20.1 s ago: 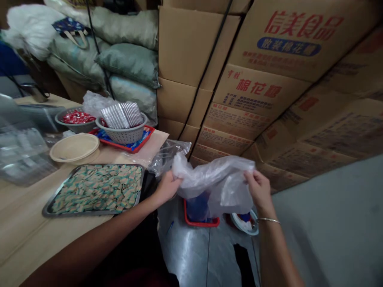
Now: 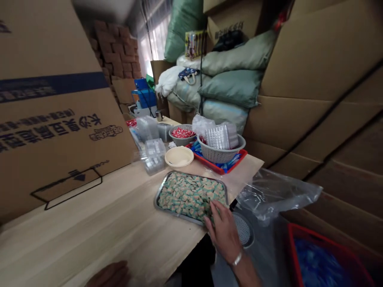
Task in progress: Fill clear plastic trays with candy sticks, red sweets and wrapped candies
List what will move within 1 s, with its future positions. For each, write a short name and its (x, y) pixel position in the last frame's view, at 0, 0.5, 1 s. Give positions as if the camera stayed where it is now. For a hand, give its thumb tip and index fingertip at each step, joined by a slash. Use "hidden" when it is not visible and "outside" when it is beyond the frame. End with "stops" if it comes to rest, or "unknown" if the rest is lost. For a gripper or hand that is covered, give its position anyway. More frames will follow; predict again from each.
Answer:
right hand: (207, 219)/(208, 204) outside (115, 204)/(121, 204)

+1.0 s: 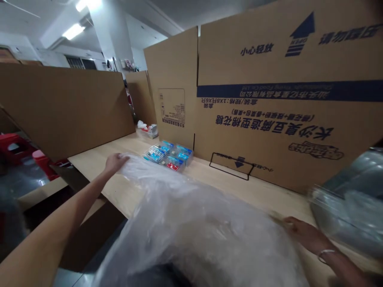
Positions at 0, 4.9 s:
large translucent plastic bag: (197, 231) (229, 212)
left hand: (129, 157)/(127, 160) (202, 240)/(206, 215)

